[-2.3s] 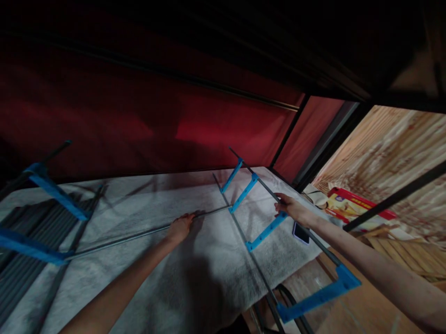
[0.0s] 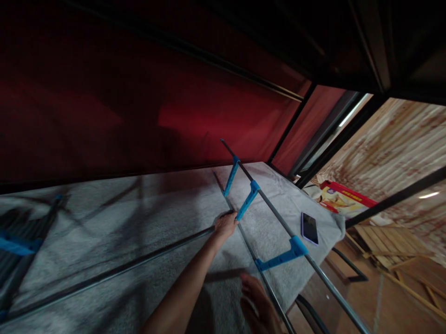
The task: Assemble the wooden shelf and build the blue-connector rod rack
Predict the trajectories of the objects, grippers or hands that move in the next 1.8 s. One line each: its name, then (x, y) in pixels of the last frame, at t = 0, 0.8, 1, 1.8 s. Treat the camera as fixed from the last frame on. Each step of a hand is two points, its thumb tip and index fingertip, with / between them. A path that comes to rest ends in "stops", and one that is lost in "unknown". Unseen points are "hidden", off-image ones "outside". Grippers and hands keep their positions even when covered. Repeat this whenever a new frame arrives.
rack side frame with blue connectors: (273, 210) (278, 209) (284, 204) (283, 209)
gray metal rod: (143, 261) (136, 263) (134, 264) (129, 270)
left hand: (237, 222)/(238, 218) (223, 229)/(224, 222) (212, 234)/(213, 233) (213, 234)/(214, 235)

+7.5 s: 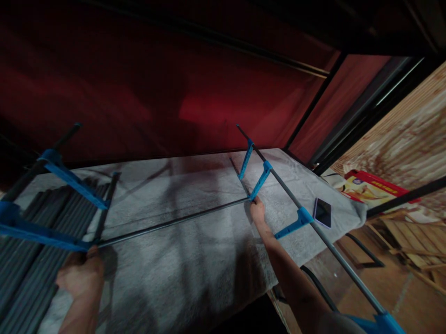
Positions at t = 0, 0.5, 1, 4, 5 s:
rack side frame with blue connectors: (284, 187) (287, 186) (286, 187) (277, 186) (291, 199)
rack side frame with blue connectors: hidden hidden (80, 223) (55, 198) (55, 198)
gray metal rod: (178, 221) (191, 216) (185, 217) stops
right hand: (252, 204)/(249, 197) (253, 202)/(251, 199) (249, 212)/(256, 200) (231, 238)/(223, 228) (243, 183)/(243, 176)

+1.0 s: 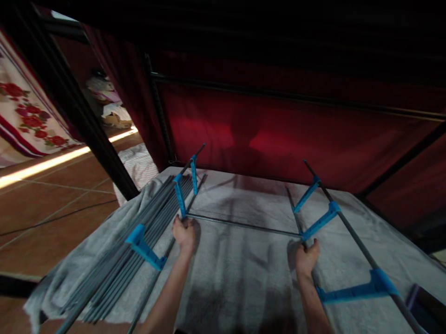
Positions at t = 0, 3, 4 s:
rack side frame with blue connectors: (354, 237) (340, 231) (362, 256)
rack side frame with blue connectors: (180, 199) (178, 180) (178, 180)
right hand: (297, 246)/(309, 238) (272, 262)/(266, 248) (295, 214)/(297, 207)

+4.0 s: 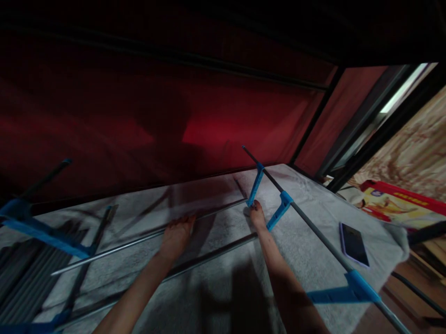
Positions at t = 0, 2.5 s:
rack side frame with blue connectors: (315, 231) (303, 205)
gray metal rod: (160, 232) (186, 224)
right hand: (252, 210)/(251, 200) (236, 218)/(236, 207)

